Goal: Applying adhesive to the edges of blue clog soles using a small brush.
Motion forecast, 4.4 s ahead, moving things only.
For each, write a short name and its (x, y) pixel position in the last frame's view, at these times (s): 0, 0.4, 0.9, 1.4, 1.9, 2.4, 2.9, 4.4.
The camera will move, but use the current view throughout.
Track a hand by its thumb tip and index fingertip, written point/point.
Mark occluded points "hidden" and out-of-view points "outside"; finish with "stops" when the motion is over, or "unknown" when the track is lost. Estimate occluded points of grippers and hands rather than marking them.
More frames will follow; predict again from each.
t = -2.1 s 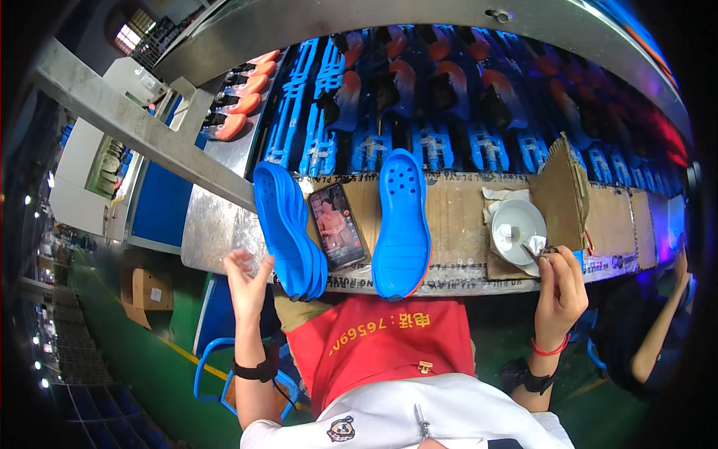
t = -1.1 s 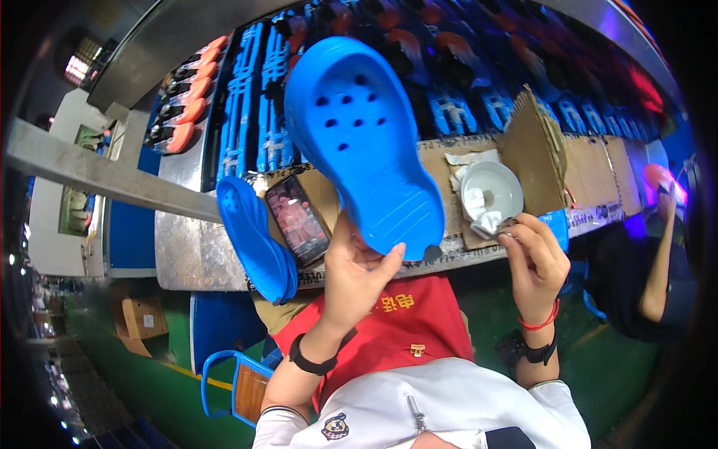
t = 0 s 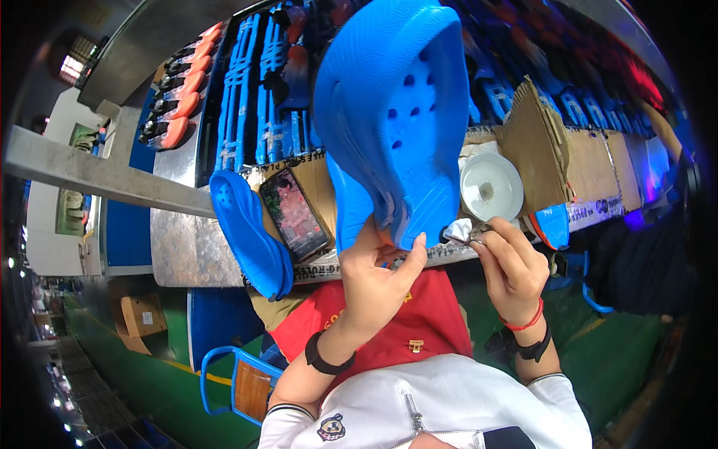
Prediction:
small adhesive brush with white cloth tip: (461, 231) (523, 210) (529, 218) (502, 206) (495, 199) (489, 193) (489, 193) (458, 227)
blue clog sole: (395, 123) (427, 78) hidden hidden hidden hidden hidden hidden
blue clog sole: (350, 208) (350, 208) (350, 208) (350, 208) (365, 197) (354, 170) (362, 153) (421, 118)
left hand: (422, 239)/(407, 224) (445, 216)/(399, 168) unknown
right hand: (477, 245)/(486, 237) (537, 228)/(545, 222) (540, 237)/(550, 234) (517, 220)/(523, 214) (506, 212)/(512, 203) (495, 204)/(500, 197) (499, 200)/(502, 194) (474, 239)/(481, 228)

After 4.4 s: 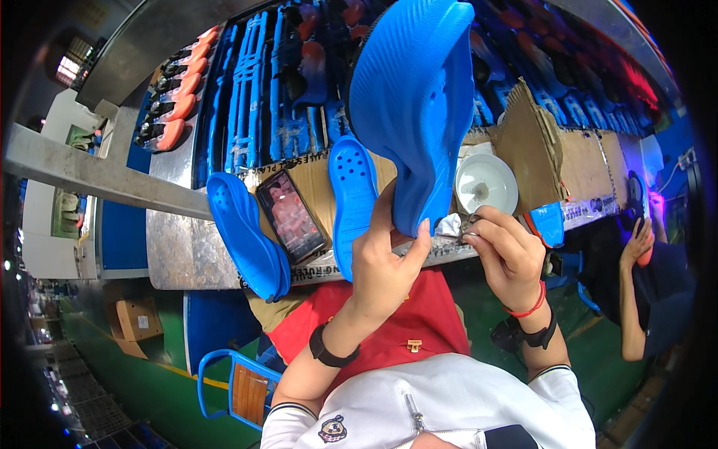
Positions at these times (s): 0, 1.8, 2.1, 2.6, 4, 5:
small adhesive brush with white cloth tip: (452, 226) (489, 206) (490, 205) (494, 205) (458, 219) (497, 208)
blue clog sole: (245, 236) (245, 236) (233, 230) (355, 149) (400, 121) hidden
left hand: (426, 223)/(398, 179) (246, 269)/(241, 272) (220, 267)/(209, 258) (395, 238)/(366, 187) (421, 222)/(380, 181) (442, 149)/(413, 71)
right hand: (469, 238)/(475, 226) (505, 218)/(510, 212) (506, 218)/(511, 211) (510, 217)/(516, 210) (476, 229)/(482, 221) (506, 223)/(514, 217)

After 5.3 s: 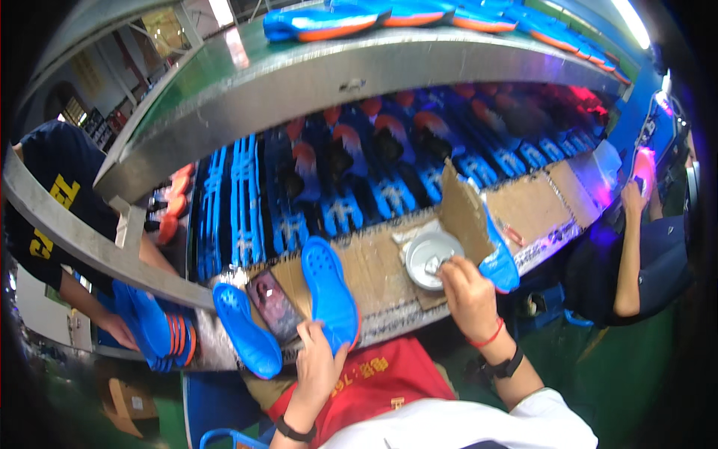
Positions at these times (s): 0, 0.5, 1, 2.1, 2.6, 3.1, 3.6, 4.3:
small adhesive brush with white cloth tip: (435, 266) (431, 265) (429, 264) (405, 294) (468, 263) (462, 262) (429, 268) (427, 274)
blue clog sole: (330, 294) (322, 289) (328, 256) (364, 213) (364, 145) (371, 12) stops
left hand: (342, 349)/(319, 327) (312, 335)/(313, 313) (355, 320)/(337, 283) (381, 299)/(358, 268) (395, 243)/(354, 208) (343, 106)/(314, 56) (162, 322)/(156, 313) (170, 271)/(182, 265)
right hand: (444, 277)/(445, 269) (440, 269)/(442, 263) (438, 269)/(441, 264) (421, 302)/(424, 290) (480, 276)/(486, 270) (472, 276)/(476, 270) (434, 284)/(440, 274) (431, 290)/(434, 279)

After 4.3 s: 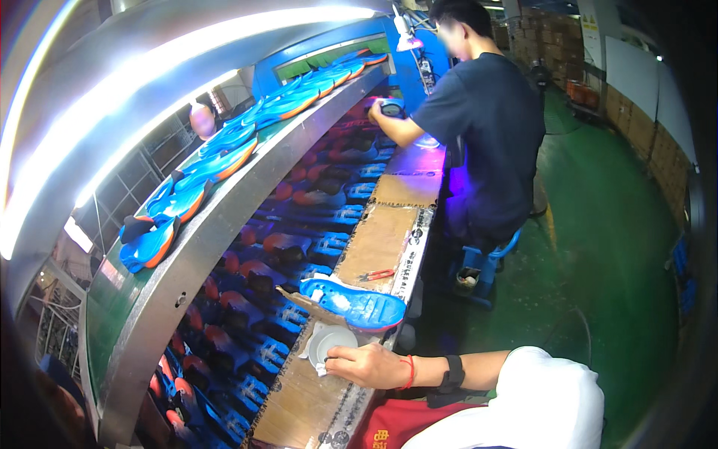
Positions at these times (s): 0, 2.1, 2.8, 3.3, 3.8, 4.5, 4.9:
small adhesive brush with white cloth tip: (322, 367) (333, 358) (332, 355) (323, 401) (321, 405) (333, 358) (335, 360)
blue clog sole: outside outside outside (240, 392) (241, 387) (118, 286) hidden
left hand: outside outside outside (309, 425)/(278, 421) (309, 424)/(278, 420) (123, 301)/(133, 290) outside/(242, 447)
right hand: (336, 373)/(329, 367) (342, 356)/(338, 350) (341, 353)/(337, 348) (340, 398)/(332, 393) (336, 399)/(328, 394) (351, 352)/(346, 348) (351, 356)/(345, 352)

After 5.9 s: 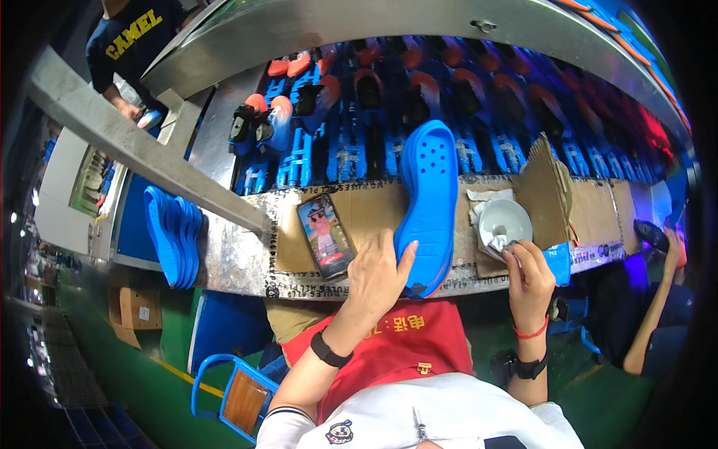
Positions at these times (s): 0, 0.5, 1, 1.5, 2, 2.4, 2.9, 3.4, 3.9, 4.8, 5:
small adhesive brush with white cloth tip: (499, 244) (494, 234) (503, 242) (462, 273) (484, 257) (534, 249) (507, 252) (493, 244) (489, 250) (488, 245) (486, 243)
blue clog sole: (429, 209) (413, 198) (425, 173) (439, 164) (441, 168) outside outside hidden hidden hidden hidden
stack of blue clog soles: (177, 238) (177, 238) (177, 238) (177, 238) (177, 238) (177, 238) (177, 238) (177, 238) (183, 236) (289, 242) (295, 239)
blue clog sole: hidden hidden hidden hidden hidden hidden hidden (165, 235) (171, 228) (274, 233) (276, 227)
left hand: (415, 242)/(391, 238) (412, 270)/(397, 226) (437, 254)/(408, 205) (444, 262)/(415, 213) (447, 262)/(411, 215) outside (343, 167)/(305, 106) (157, 287)/(177, 283) (188, 258)/(196, 252) (292, 293)/(279, 277) (291, 286)/(280, 275)
right hand: (510, 256)/(516, 248) (500, 243)/(503, 236) (514, 255)/(519, 250) (477, 285)/(484, 277) (495, 272)/(503, 264) (542, 265)/(551, 261) (517, 267)/(524, 262) (507, 257)/(511, 250) (504, 260)/(508, 254) (503, 255)/(506, 248) (500, 251)/(504, 244)

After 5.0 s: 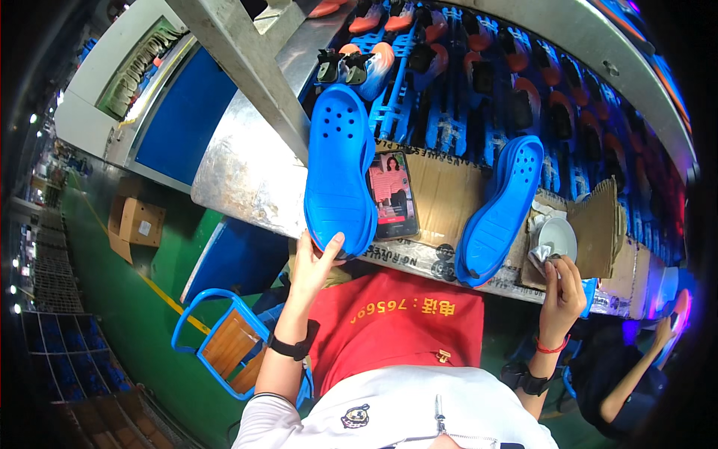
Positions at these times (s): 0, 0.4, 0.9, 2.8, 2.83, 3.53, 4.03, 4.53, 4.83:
small adhesive brush with white cloth tip: (542, 255) (541, 250) (545, 250) (549, 246) (549, 247) (547, 245) (547, 247) (548, 249) (553, 246)
blue clog sole: (338, 171) (332, 179) (332, 179) (332, 179) (332, 179) (332, 179) (333, 176) (329, 163) (374, 148)
left hand: (338, 236)/(323, 222) (405, 272)/(389, 247) (438, 236)/(419, 219) (413, 288)/(404, 291) (413, 288)/(404, 291) (312, 209)/(282, 187) (299, 201)/(291, 201) (311, 208)/(295, 178) (399, 242)/(378, 184)
right hand: (551, 268)/(557, 262) (550, 263)/(555, 257) (554, 262)/(558, 257) (559, 256)/(563, 249) stops

